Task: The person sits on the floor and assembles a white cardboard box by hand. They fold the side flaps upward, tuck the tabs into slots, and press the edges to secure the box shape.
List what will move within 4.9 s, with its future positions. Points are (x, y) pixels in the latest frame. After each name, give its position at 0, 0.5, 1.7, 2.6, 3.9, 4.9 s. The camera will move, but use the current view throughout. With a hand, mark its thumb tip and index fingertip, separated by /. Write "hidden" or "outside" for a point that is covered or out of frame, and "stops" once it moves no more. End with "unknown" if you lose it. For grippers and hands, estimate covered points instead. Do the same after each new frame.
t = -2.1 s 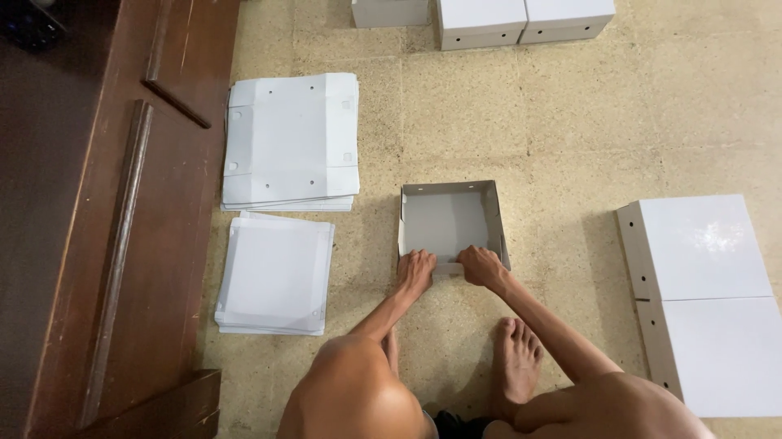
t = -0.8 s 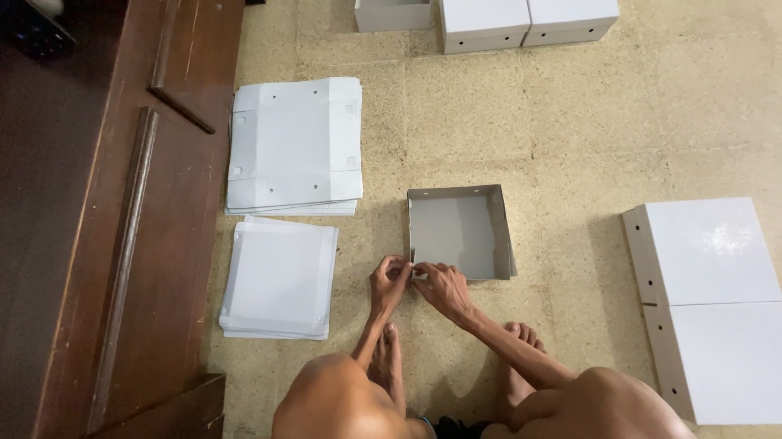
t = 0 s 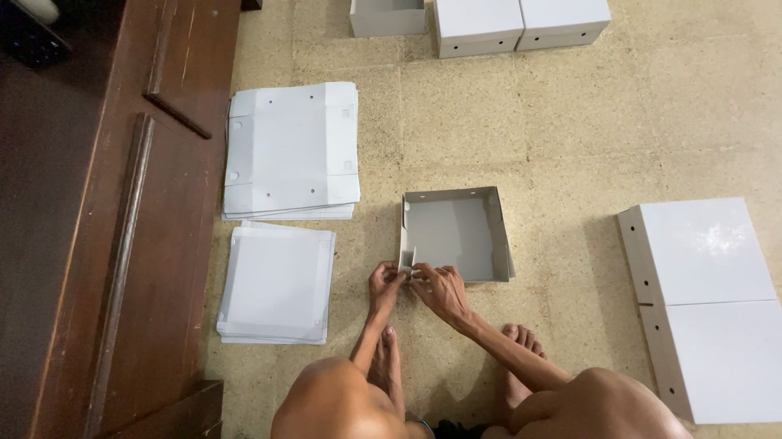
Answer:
left hand: (405, 271)/(403, 266) (409, 271)/(405, 266) (406, 270)/(403, 267) (410, 268)/(407, 261) (442, 276)/(442, 278) (440, 284)/(443, 278)
right hand: (412, 282)/(413, 271) (412, 282)/(412, 273) (415, 284)/(414, 275) (433, 286)/(428, 280) (482, 272)/(481, 273) (458, 280)/(458, 276)

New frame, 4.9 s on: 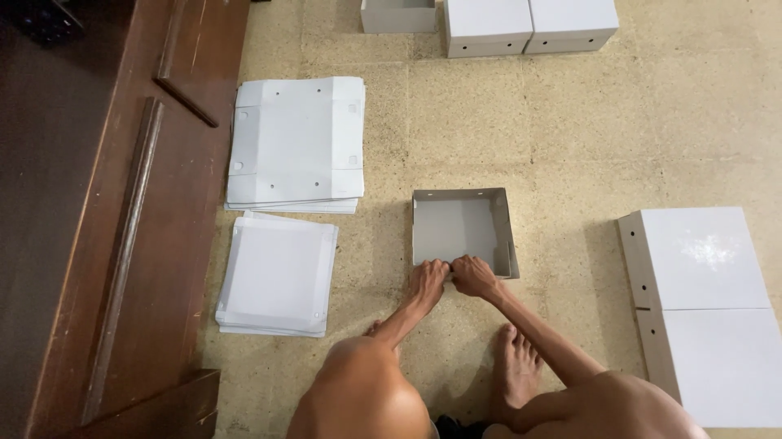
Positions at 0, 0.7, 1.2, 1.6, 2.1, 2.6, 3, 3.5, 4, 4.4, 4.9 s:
open cardboard box with grey interior: (463, 233) (466, 235) (465, 235) (447, 228) (446, 227) (445, 231) (440, 225) (437, 221) (437, 222) (435, 222) (431, 215)
left hand: (439, 282)/(442, 276) (441, 279)/(443, 274) (439, 276)/(443, 273) (429, 271)/(426, 275) (442, 212)/(445, 182) (484, 244)/(478, 237) (482, 262)/(473, 245) (477, 261)/(473, 258) (475, 260)/(476, 258) (472, 265)/(471, 262) (455, 261)/(457, 262)
right hand: (457, 278)/(457, 274) (485, 275)/(480, 274) (468, 281)/(469, 273) (493, 250)/(490, 246) (493, 254)/(495, 250) (496, 260)/(495, 256) (483, 262)/(485, 256) (474, 260)/(479, 257) (474, 262)/(479, 258) (469, 268)/(474, 265) (458, 270)/(462, 266)

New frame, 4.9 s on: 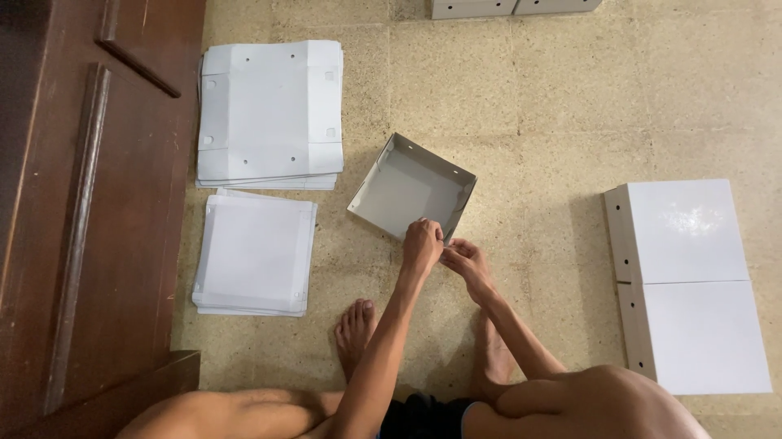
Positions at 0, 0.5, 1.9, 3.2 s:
open cardboard box with grey interior: (412, 191) (413, 186) (438, 211) (444, 212)
left hand: (437, 240)/(439, 240) (443, 238)/(431, 231) (421, 254)/(424, 255) (438, 254)/(440, 258)
right hand: (439, 250)/(443, 245) (429, 250)/(434, 244) (461, 256)/(458, 259) (469, 259)/(467, 256)

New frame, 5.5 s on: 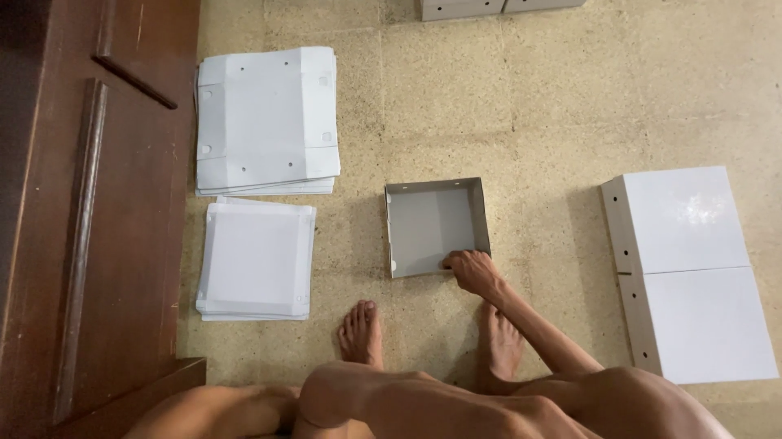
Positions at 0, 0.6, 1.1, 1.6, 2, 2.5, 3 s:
left hand: outside (344, 394)/(352, 374) (363, 335)/(364, 321) (477, 164)/(421, 171) (425, 272)/(421, 268) (428, 268)/(428, 264) (458, 273)/(455, 255)
right hand: (458, 268)/(447, 269) (458, 269)/(450, 271) (456, 269)/(447, 269) (461, 266)/(444, 266) (455, 267)/(454, 269) (455, 268)/(455, 269) (463, 253)/(464, 229)

